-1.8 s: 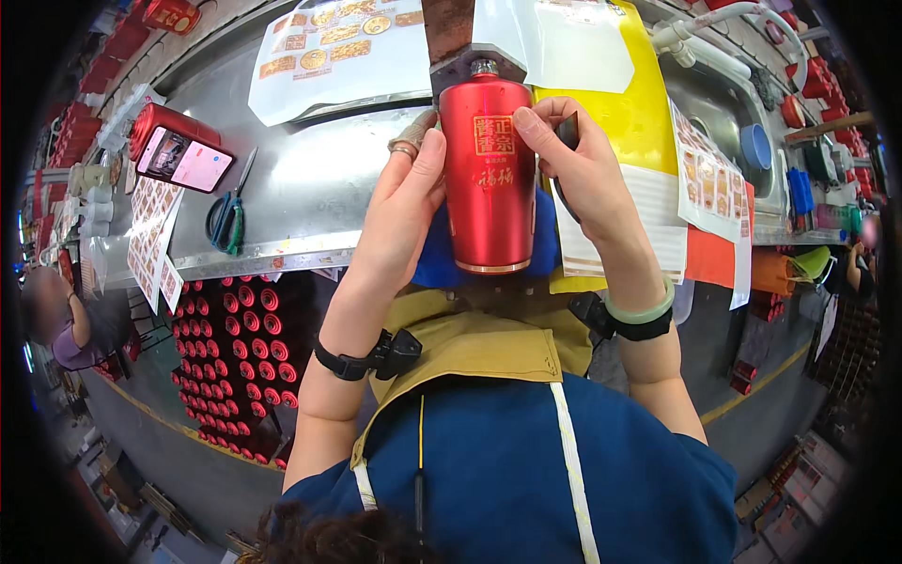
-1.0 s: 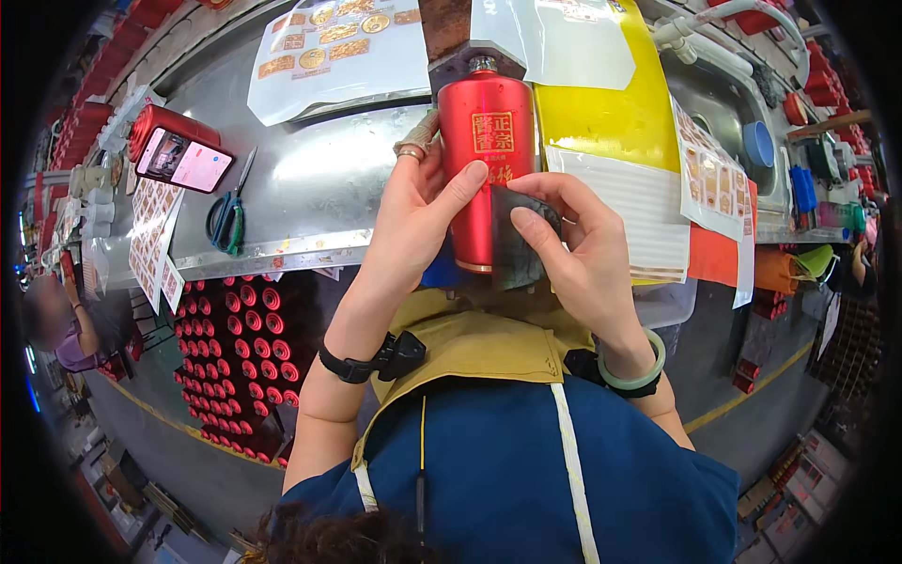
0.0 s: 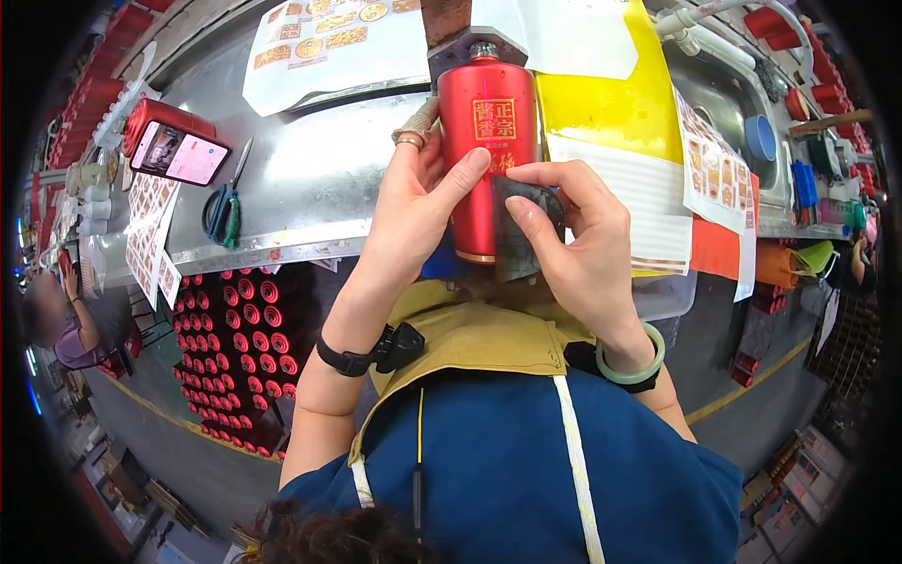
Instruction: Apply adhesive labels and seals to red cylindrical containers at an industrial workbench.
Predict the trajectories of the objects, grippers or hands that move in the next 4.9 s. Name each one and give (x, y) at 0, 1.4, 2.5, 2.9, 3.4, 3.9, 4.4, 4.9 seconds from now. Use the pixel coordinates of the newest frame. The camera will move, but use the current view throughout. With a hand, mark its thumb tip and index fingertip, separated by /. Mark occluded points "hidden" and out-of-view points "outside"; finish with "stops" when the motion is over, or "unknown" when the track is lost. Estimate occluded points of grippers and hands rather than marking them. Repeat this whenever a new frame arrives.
black scraper: (521, 226) (557, 126) (547, 115) (491, 216) (457, 170) (433, 85) (498, 205) (488, 113)
right hand: (515, 204)/(517, 180) (507, 121)/(525, 124) (558, 100)/(537, 64) (518, 244)/(504, 230) (494, 178)/(477, 170) (470, 100)/(465, 88) (539, 215)/(520, 213) (532, 139)/(516, 120)

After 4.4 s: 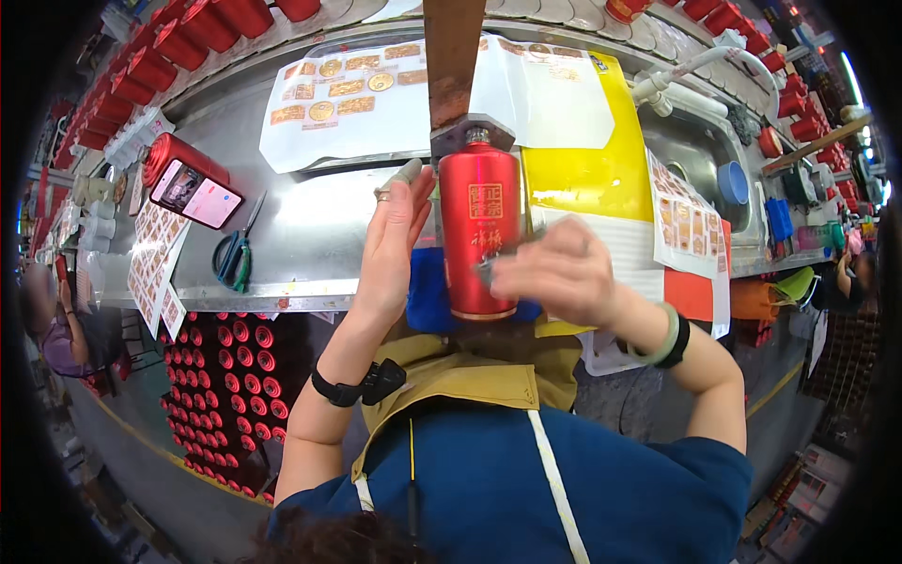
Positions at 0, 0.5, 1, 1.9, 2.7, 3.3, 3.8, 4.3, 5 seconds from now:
red bottle with gold label: (481, 228) (481, 228) (475, 229) (298, 402) (313, 428) (304, 439) stops
black scraper: (488, 271) (481, 194) hidden hidden hidden hidden hidden (613, 292) (576, 281)
plain red bottle: hidden hidden hidden hidden hidden hidden (206, 16) outside (300, 82)
left hand: (390, 183)/(418, 166) (397, 180)/(420, 163) (481, 170)/(459, 143) (272, 401)/(273, 396) (327, 428)/(316, 423) (312, 422)/(302, 420) (208, 231)/(192, 195) outside (258, 70)/(241, 55)
right hand: (523, 279)/(506, 277) (517, 215)/(504, 200) (484, 330)/(527, 225) (408, 282)/(375, 230) (434, 245)/(395, 207) (424, 265)/(390, 228) (399, 337)/(373, 298) (584, 285)/(590, 255) (538, 285)/(540, 246)

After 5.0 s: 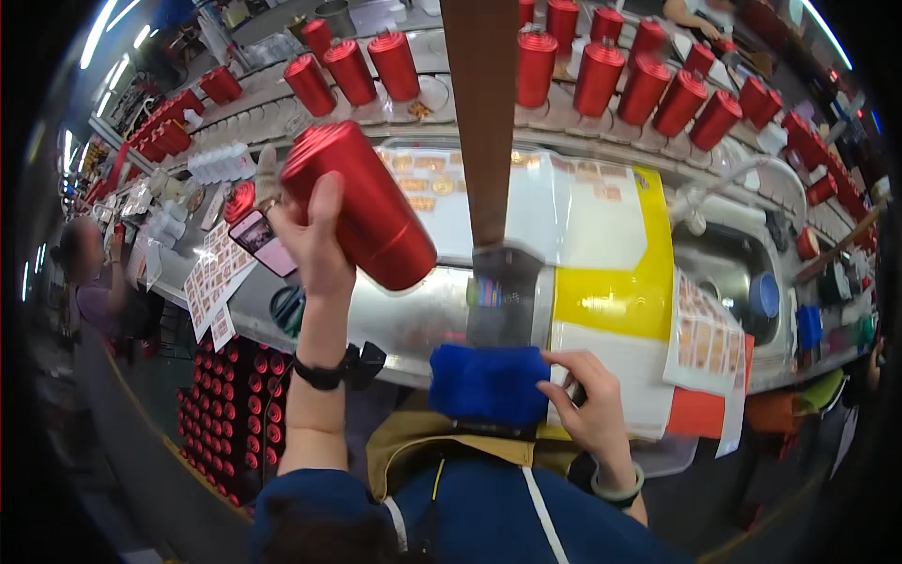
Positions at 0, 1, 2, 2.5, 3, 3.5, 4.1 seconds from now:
black scraper: (575, 391) hidden hidden hidden hidden hidden (363, 333)
plain red bottle: (361, 206) (490, 338) (528, 316) (556, 303) (528, 316) (499, 330) (499, 330)
large decal sheet with round seals: (292, 335) (292, 335) (292, 335) (292, 335) (292, 335) (292, 335) (328, 310)
left hand: (333, 176)/(321, 152) (461, 330)/(429, 281) (298, 368)/(297, 361) (304, 328)/(304, 325) (300, 323)/(301, 317) (300, 315)/(305, 310) (361, 311)/(393, 291)
right hand: (541, 389)/(547, 357) (496, 391)/(547, 320) (524, 375)/(558, 302) (542, 365)/(575, 291) (543, 386)/(550, 315) (365, 363)/(332, 331) (366, 339)/(341, 318)

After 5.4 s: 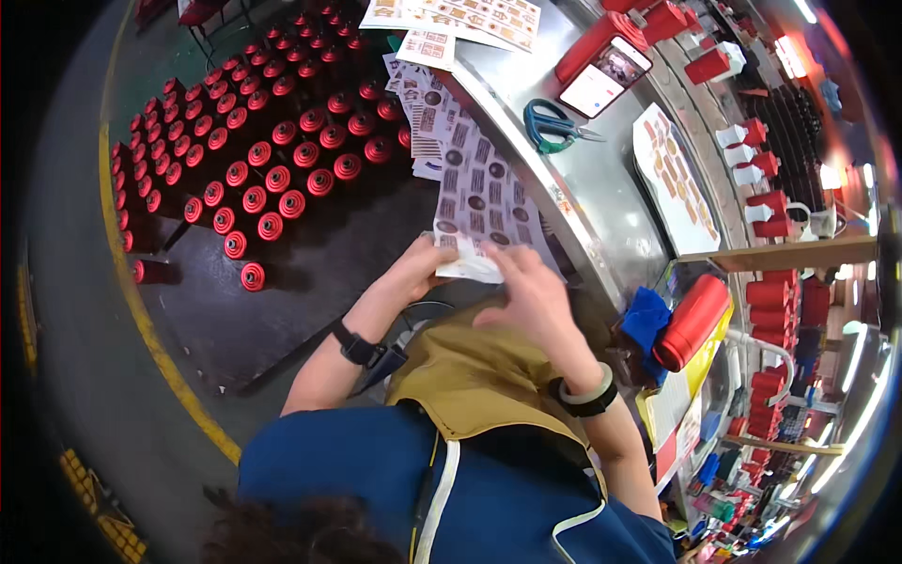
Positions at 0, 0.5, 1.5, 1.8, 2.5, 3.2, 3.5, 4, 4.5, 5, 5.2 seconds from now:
large decal sheet with round seals: (479, 204) (468, 270) (654, 440) (763, 481) (738, 405) (721, 391) (721, 402) (714, 397) (701, 385) (685, 383) (692, 387)
left hand: (461, 253)/(468, 236) (422, 211)/(433, 220) (435, 347)/(468, 326) (646, 459)/(669, 221) (685, 267)/(682, 241) (670, 247)/(666, 238) (665, 247)/(661, 240) unknown
right hand: (491, 305)/(498, 239) (505, 364)/(472, 340) (642, 403)/(655, 400) (736, 463)/(758, 457) (744, 415)/(759, 400) (723, 411)/(725, 406) (725, 414)/(727, 405) (736, 393)/(738, 388) (717, 376)/(717, 375) (698, 381)/(708, 372) (696, 401)/(691, 389)

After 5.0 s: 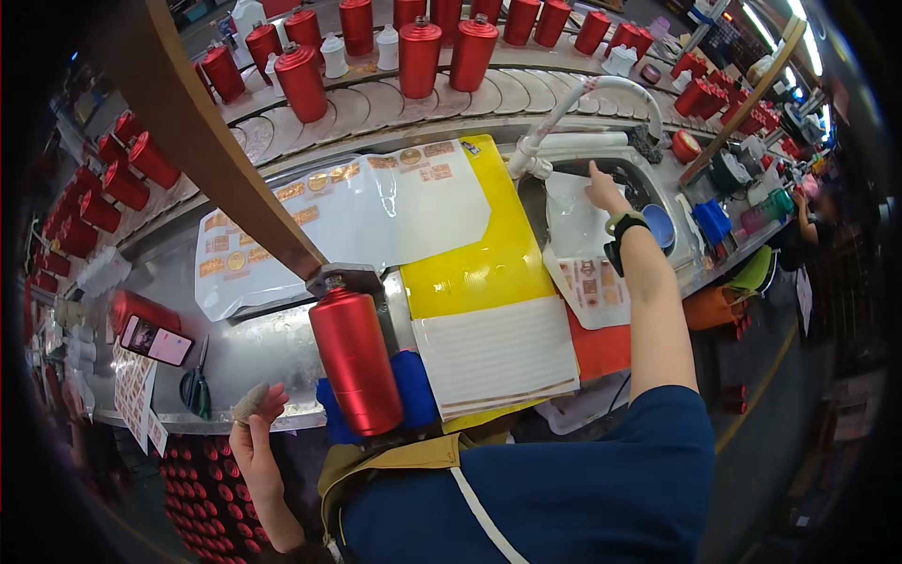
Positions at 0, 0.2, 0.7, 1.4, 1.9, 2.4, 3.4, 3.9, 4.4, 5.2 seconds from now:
black scraper: hidden hidden hidden hidden hidden hidden hidden (616, 376) (642, 360) (653, 365)
decal sheet with square gold labels: (592, 285) (592, 285) (592, 285) (596, 285) (592, 230) (562, 245) (556, 271) (539, 200) (560, 215) (621, 273)
narrow decal strip: (654, 331) (654, 331) (654, 331) (654, 331) (654, 331) (654, 331) (638, 295) (643, 308) (665, 297) (662, 298)
red plastic sheet: (602, 348) (602, 348) (602, 348) (602, 348) (602, 348) (602, 348) (602, 348) (600, 315) (623, 310) (660, 323)
left hand: (249, 412)/(263, 386) (249, 408)/(262, 384) (252, 416)/(266, 392) (267, 389)/(289, 367) (278, 384)/(305, 357) (317, 396)/(347, 364) (505, 274)/(501, 239) (518, 181)/(519, 170) (541, 188)/(534, 175) (610, 266)/(615, 232)
right hand: (590, 189)/(587, 169) (608, 212)/(591, 208) (604, 227)/(595, 224) (568, 335)/(582, 311) (633, 237)/(637, 231) (595, 281)/(590, 279) (647, 320)/(663, 315) (631, 350)/(634, 345) (657, 338)/(660, 332) (663, 339)/(655, 319)

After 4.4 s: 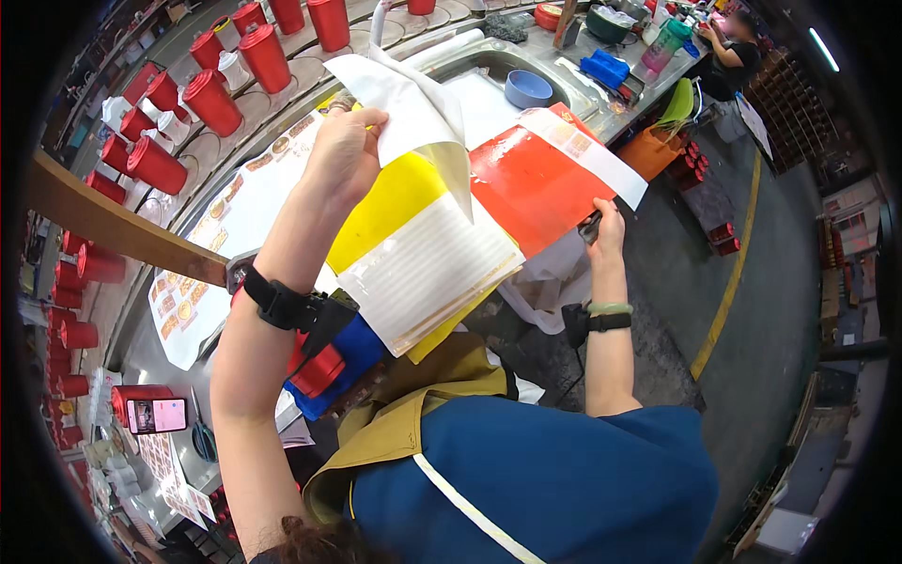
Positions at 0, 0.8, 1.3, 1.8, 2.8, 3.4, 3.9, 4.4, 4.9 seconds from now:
black scraper: (591, 226) (594, 223) hidden hidden hidden (608, 146) (478, 139) (441, 140) (346, 145)
decal sheet with square gold labels: (411, 120) (491, 140) (496, 203) (514, 206) (514, 217) stops
narrow decal strip: (584, 155) (573, 154) (573, 154) (573, 154) (579, 143) (551, 104) (370, 166) (369, 209) (352, 217)
red plastic sheet: (538, 183) (561, 170) stops
left hand: (377, 106)/(372, 100) (469, 138)/(464, 107) (451, 202)/(444, 185) (463, 209)/(436, 176) (370, 268)/(347, 235) (383, 269)/(367, 232) (221, 291)/(195, 241) (229, 358)/(202, 328) (163, 306)/(144, 289)
right hand: (595, 198)/(595, 191) (591, 192)/(574, 177) (564, 211)/(581, 205) (586, 209)/(585, 199) (617, 148)/(617, 143) (592, 93)/(587, 81) (447, 92)/(437, 87) (427, 142)/(431, 120) (333, 169)/(332, 150)

